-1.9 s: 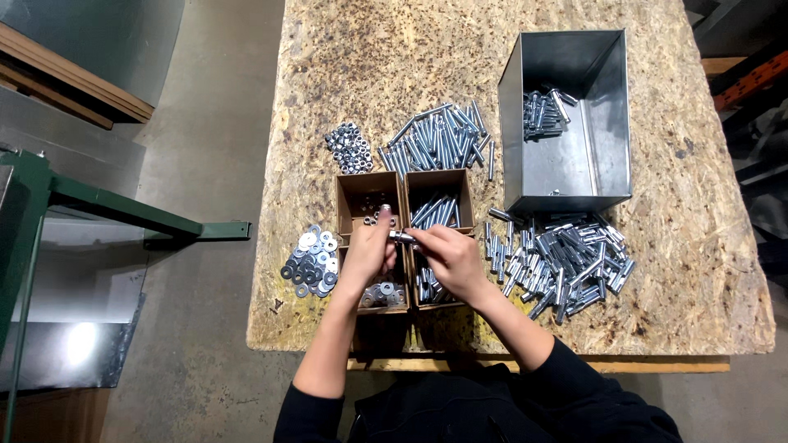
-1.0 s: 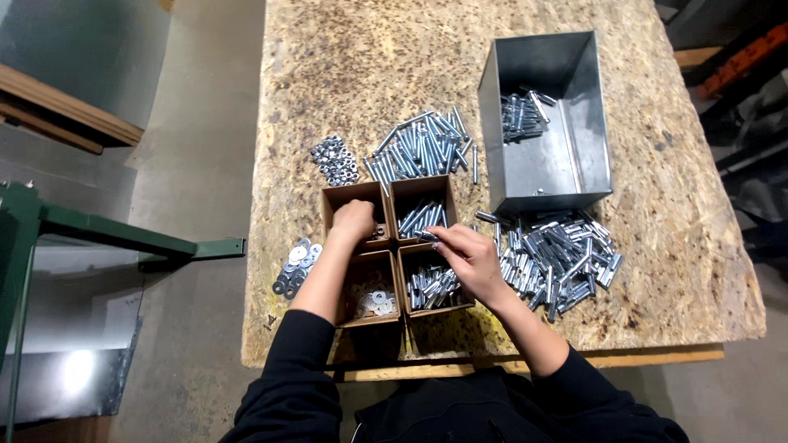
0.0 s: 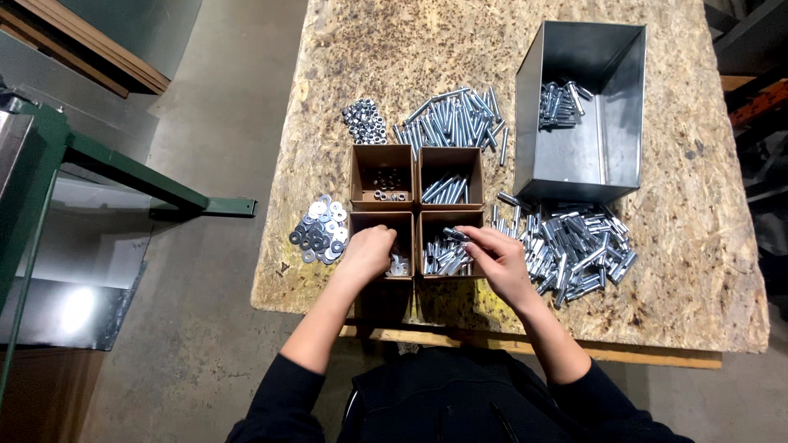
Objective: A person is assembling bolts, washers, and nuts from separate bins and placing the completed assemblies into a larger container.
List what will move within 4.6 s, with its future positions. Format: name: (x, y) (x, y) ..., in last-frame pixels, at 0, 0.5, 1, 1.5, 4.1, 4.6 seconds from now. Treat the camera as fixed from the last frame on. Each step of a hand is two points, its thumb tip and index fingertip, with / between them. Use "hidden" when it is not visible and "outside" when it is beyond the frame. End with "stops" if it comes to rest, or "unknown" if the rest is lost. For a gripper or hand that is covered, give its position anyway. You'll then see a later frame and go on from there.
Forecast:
steel bolt with sleeve: (457, 234) (460, 252) (511, 239) (513, 239) hidden hidden
steel bolt with sleeve: (575, 98) (575, 98) (575, 98) (575, 98) (583, 108) (526, 168)
left hand: (388, 253)/(390, 245) (452, 265)/(458, 241) (436, 238)/(432, 234) (447, 250)/(443, 247) (439, 202)/(442, 206) (437, 215)/(442, 206)
right hand: (465, 246)/(457, 231) (461, 260)/(451, 243) (516, 250)/(511, 238) (522, 247)/(515, 235) (580, 123)/(582, 123) (530, 185)/(523, 175)

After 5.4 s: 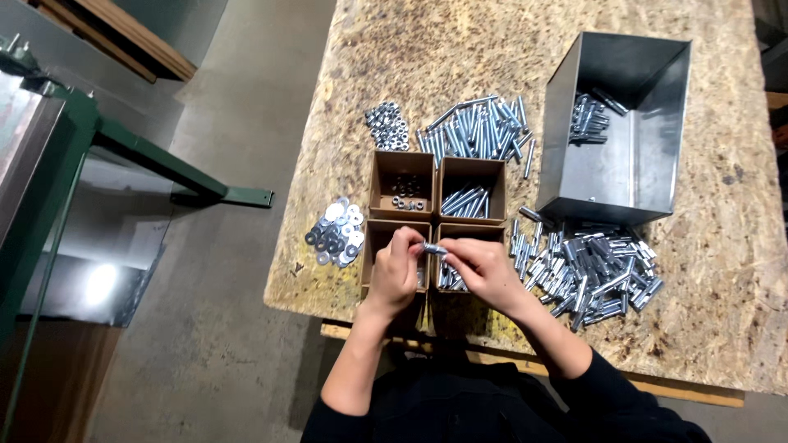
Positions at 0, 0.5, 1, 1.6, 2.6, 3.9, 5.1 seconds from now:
steel bolt with sleeve: (435, 249) (438, 251) (435, 255) (436, 244) (471, 233) (508, 239) (554, 249)
flat steel washer: (426, 247) (424, 245) (421, 250) (418, 238) (399, 251) hidden hidden
left hand: (418, 247)/(423, 243) (410, 237)/(421, 246) (415, 243)/(416, 252) (412, 236)/(423, 240) (398, 237)/(399, 244) (406, 199)/(408, 193) (475, 266)/(477, 255)
right hand: (444, 257)/(432, 246) (444, 256)/(434, 247) (447, 258)/(437, 248) (446, 253)/(434, 242) (475, 245)/(466, 233) (509, 248)/(500, 237) (556, 256)/(551, 241)

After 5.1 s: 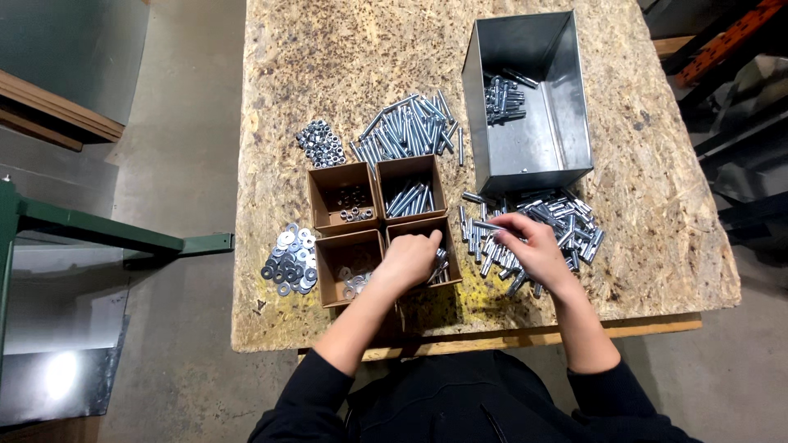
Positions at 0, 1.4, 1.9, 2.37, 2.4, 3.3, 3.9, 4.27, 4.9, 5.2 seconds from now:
steel bolt with sleeve: (522, 79) hidden hidden (521, 69) (521, 69) (402, 239) (382, 254) (377, 255) (397, 229) (411, 221)
flat steel washer: hidden hidden hidden hidden hidden (400, 245) (387, 251) (381, 253) (396, 229) (410, 223)
left hand: (430, 259)/(430, 248) (371, 236)/(377, 236) unknown
right hand: (497, 232)/(489, 219) (520, 95)/(519, 89) (516, 89)/(522, 81) (520, 87)/(524, 89) (520, 87)/(524, 89) (412, 250)/(403, 242) (396, 253)/(386, 248) (390, 253)/(378, 249) (405, 238)/(396, 227) (418, 232)/(412, 222)

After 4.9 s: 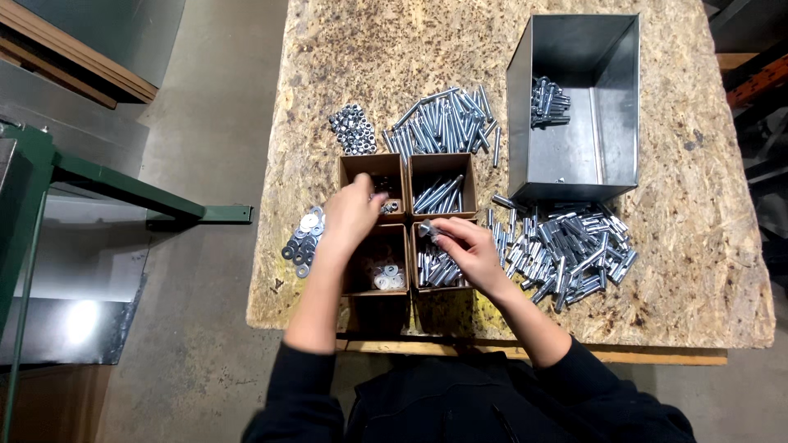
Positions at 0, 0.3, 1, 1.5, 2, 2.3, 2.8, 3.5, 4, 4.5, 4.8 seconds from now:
steel bolt with sleeve: (435, 233) (448, 229) (424, 249) (449, 251) (444, 260) (461, 256) (514, 241) (471, 214) (432, 195) hidden hidden
flat steel washer: (427, 229) (442, 225) (419, 248) hidden hidden hidden hidden hidden hidden hidden hidden
left hand: (383, 194)/(371, 201) (385, 198)/(386, 192) (423, 258)/(428, 238) (383, 268)/(385, 258) (436, 271)/(439, 250) (449, 260)/(447, 253) (436, 229)/(443, 220) (365, 241)/(375, 237) (372, 250)/(382, 246) (404, 231)/(412, 225) (426, 214)/(431, 213)
right hand: (434, 239)/(427, 227) (450, 235)/(444, 223) (426, 255)/(420, 241) (453, 257)/(446, 246) (445, 269)/(439, 252) (462, 258)/(454, 248) (519, 243)/(506, 252) (476, 214)/(473, 205) (439, 193)/(432, 194) (566, 132)/(558, 127) (557, 116)/(561, 110)

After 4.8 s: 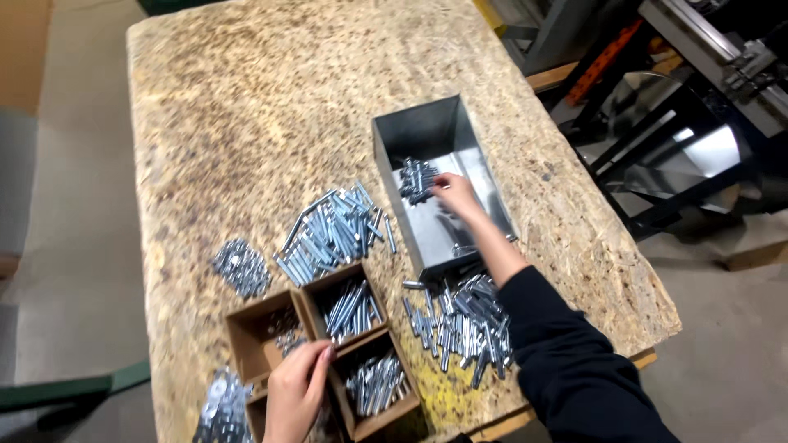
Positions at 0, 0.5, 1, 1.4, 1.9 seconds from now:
steel bolt with sleeve, washer and nut: hidden hidden (438, 170) (462, 200) (366, 347)
left hand: (328, 355)/(335, 348) (319, 347)/(325, 340) (321, 346)/(328, 342) (334, 360)/(341, 350) (329, 402)/(324, 373)
right hand: (430, 187)/(431, 180) (413, 178)/(426, 173) (433, 178)/(441, 173) (460, 209)/(455, 202) (378, 351)/(364, 338)

